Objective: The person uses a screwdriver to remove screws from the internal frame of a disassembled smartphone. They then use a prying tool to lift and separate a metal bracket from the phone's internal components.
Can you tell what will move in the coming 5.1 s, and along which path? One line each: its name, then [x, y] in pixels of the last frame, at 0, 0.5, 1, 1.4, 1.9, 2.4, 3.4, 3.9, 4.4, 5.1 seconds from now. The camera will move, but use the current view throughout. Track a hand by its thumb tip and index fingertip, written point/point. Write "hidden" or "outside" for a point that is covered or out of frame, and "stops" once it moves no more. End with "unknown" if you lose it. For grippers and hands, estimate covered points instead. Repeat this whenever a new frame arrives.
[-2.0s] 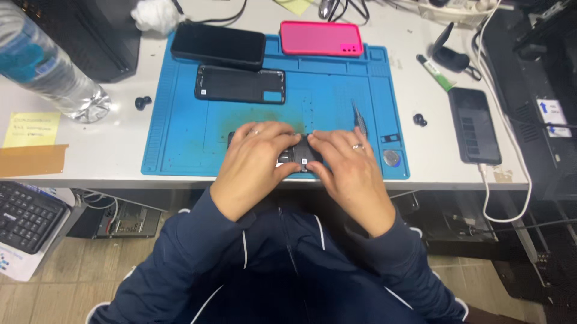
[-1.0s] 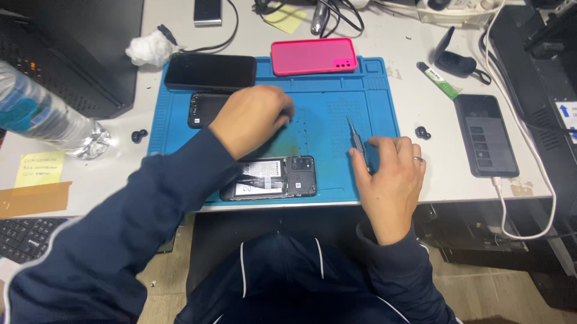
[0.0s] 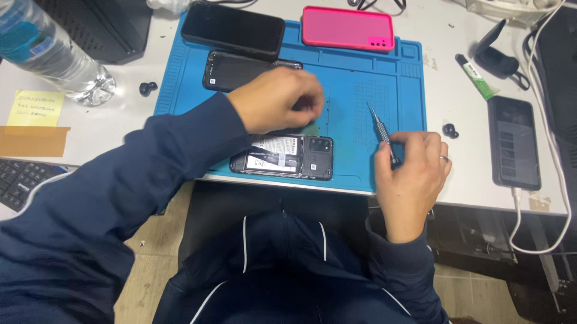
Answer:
left hand: [314, 115]/[314, 109] [303, 131]/[301, 131] [310, 132]/[309, 131] [306, 132]/[305, 133] [306, 134]/[307, 133] [304, 133]/[310, 132] [323, 84]/[314, 90] [328, 131]/[329, 128] [324, 137]/[322, 133] [320, 137]/[320, 134]

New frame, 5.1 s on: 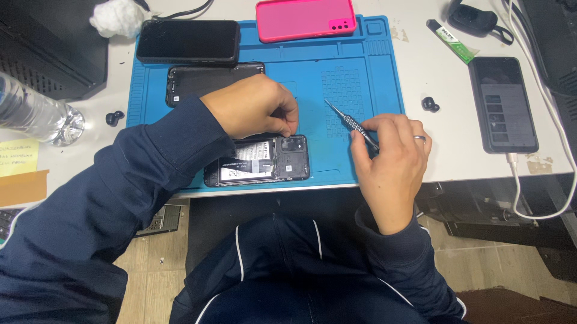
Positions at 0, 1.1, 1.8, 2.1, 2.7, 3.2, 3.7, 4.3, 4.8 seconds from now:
left hand: [291, 135]/[290, 131] [286, 126]/[288, 122] [289, 126]/[286, 123] [285, 130]/[286, 132] [281, 128]/[284, 130] [283, 121]/[289, 124] [288, 129]/[288, 127] [289, 130]/[288, 129] [292, 126]/[288, 128]

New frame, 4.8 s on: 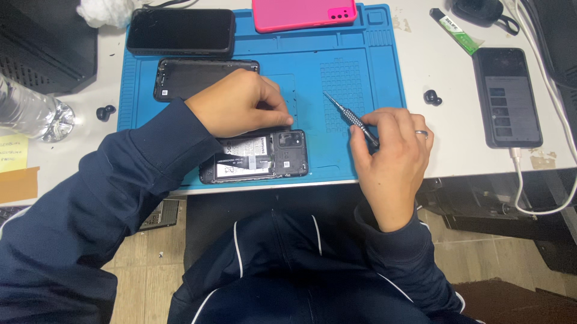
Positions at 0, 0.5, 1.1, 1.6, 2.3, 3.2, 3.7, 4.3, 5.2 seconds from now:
left hand: [291, 120]/[286, 122] [275, 100]/[280, 98] [294, 93]/[290, 95] [290, 120]/[300, 126] [301, 127]/[300, 131] [294, 123]/[304, 131] [292, 133]/[302, 132] [292, 139]/[302, 134] [294, 140]/[303, 133]

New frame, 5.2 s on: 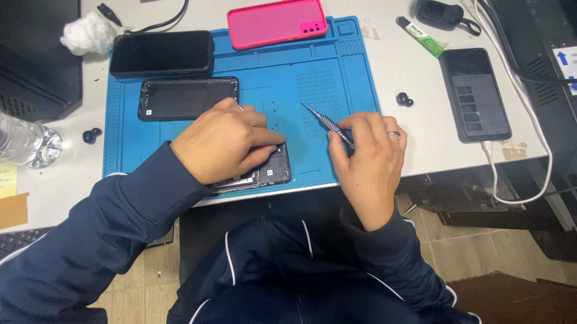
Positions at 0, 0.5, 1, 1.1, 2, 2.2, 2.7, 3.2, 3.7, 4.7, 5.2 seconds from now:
left hand: [272, 148]/[281, 141] [275, 144]/[276, 143] [274, 134]/[282, 134] [273, 134]/[281, 134] [276, 150]/[279, 149] [277, 153]/[276, 151] [279, 154]/[276, 151] [283, 151]/[277, 151] [275, 136]/[279, 134] [277, 135]/[282, 132] [271, 133]/[279, 131]

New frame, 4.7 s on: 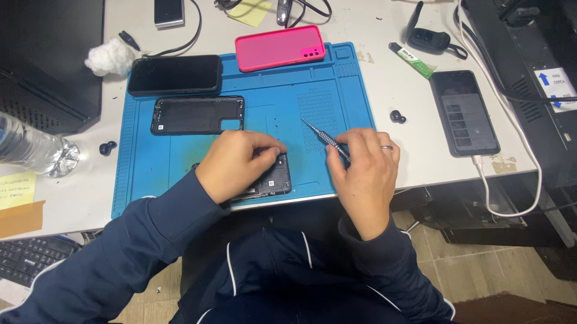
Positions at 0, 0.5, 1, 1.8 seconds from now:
left hand: [276, 148]/[281, 146] [271, 147]/[279, 144] [275, 155]/[279, 154] [258, 161]/[266, 153]

